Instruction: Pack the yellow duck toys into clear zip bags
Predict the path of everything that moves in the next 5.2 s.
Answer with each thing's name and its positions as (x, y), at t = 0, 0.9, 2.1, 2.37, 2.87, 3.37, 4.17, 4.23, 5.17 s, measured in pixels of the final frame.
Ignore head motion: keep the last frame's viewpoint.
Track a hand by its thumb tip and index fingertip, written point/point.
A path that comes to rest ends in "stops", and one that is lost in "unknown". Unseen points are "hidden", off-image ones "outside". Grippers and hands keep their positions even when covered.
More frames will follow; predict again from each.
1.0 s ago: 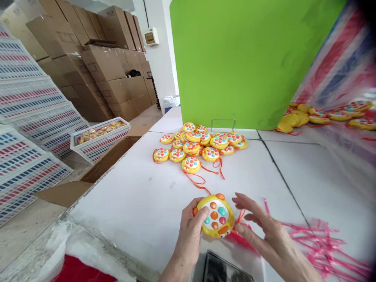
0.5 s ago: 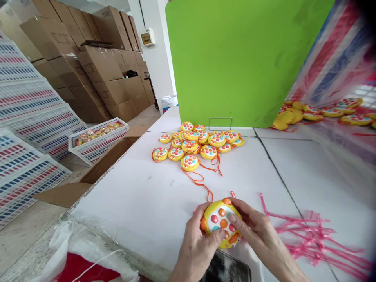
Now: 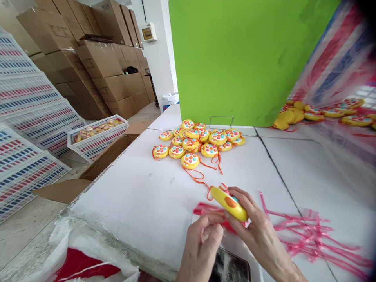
yellow duck toy: (229, 204) (249, 222) (235, 221) (237, 232) (240, 239) (238, 271) (242, 269) (242, 269) (241, 273)
clear zip bag: (228, 259) (228, 259) (228, 259) (233, 262) (231, 264) (237, 261) (241, 259) (242, 258) (242, 265)
left hand: (221, 227)/(227, 224) (227, 247)/(231, 239) (225, 244)/(235, 245) (225, 247)/(230, 254) (210, 225)/(210, 234) (218, 224)/(220, 237) (214, 225)/(215, 236) (214, 225)/(214, 235) (212, 228)/(213, 234)
right hand: (229, 212)/(226, 195) (260, 222)/(250, 214) (246, 229)/(241, 211) (250, 237)/(241, 218) (255, 246)/(246, 219) (234, 233)/(233, 243) (316, 237)/(321, 241) unknown

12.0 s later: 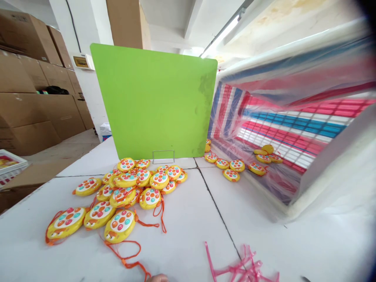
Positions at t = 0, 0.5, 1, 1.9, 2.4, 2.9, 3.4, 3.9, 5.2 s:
yellow duck toy: (120, 226) (120, 226) (120, 226) (120, 226) (119, 230) (141, 250) outside outside outside

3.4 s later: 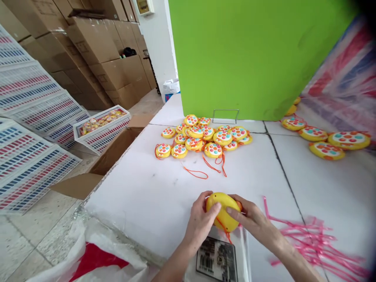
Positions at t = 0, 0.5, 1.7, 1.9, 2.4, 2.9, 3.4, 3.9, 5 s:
yellow duck toy: (223, 211) (237, 234) (235, 209) (234, 204) (228, 198) (227, 199) (227, 200) (231, 205) (226, 201)
small knife: outside outside hidden hidden (234, 218) (235, 218) (234, 225) (239, 217) (238, 232)
left hand: (218, 203)/(215, 194) (233, 237)/(230, 219) (226, 190)/(233, 190) (224, 187)/(230, 186) (216, 184)/(220, 181) (217, 185)/(221, 181) (217, 187)/(222, 182) (219, 192)/(224, 185) (215, 187)/(221, 182)
right hand: (227, 207)/(222, 202) (248, 244)/(241, 213) unknown

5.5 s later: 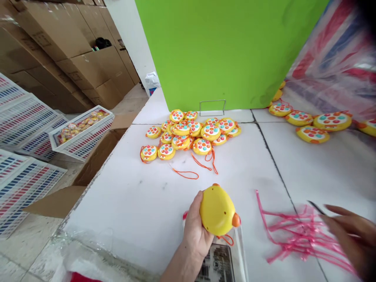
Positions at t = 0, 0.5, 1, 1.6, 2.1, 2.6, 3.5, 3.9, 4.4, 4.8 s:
yellow duck toy: (217, 210) (228, 209) (232, 220) (225, 215) (233, 204) (231, 208) (226, 217) (219, 223) (219, 224) (220, 248)
clear zip bag: (217, 257) (217, 257) (217, 257) (217, 257) (217, 257) (217, 257) (217, 257) (211, 268) (210, 263) (214, 267)
small knife: (310, 238) outside stops
left hand: (202, 191)/(216, 189) (216, 200)/(218, 191) (230, 226)/(233, 211) (220, 219)/(213, 196) (209, 224)/(217, 225) (226, 208)/(224, 208) (213, 243)/(219, 245) (207, 238)/(204, 225) (186, 217)/(186, 212) (199, 220)/(202, 230)

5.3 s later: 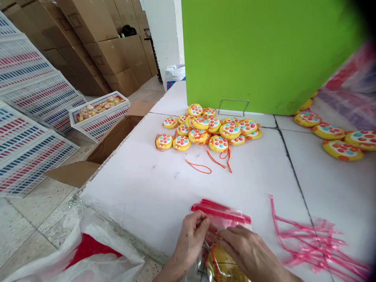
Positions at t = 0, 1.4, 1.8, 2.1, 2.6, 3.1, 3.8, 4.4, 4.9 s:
yellow duck toy: (224, 265) (231, 253) (231, 253) (231, 249) (229, 250) (140, 147) hidden hidden hidden
clear zip bag: (222, 260) (231, 250) (229, 249) (229, 246) (227, 243) (136, 148) hidden hidden hidden
yellow duck toy: (254, 134) (254, 134) (254, 134) (254, 134) (254, 134) (254, 134) (266, 129) (255, 183) (262, 227)
yellow duck toy: (164, 142) (164, 142) (164, 142) (164, 142) (164, 142) (164, 142) (164, 142) (187, 149) (187, 149)
yellow duck toy: (182, 143) (182, 143) (182, 143) (182, 143) (182, 143) (182, 143) (184, 145) (206, 157) (206, 157)
left hand: (213, 216)/(213, 227) (213, 216)/(211, 221) (214, 215)/(211, 220) (211, 213)/(209, 218) (202, 219)/(198, 225) (119, 151)/(114, 152) (179, 133)/(175, 128) (226, 182)/(224, 164) (257, 236)/(261, 220)

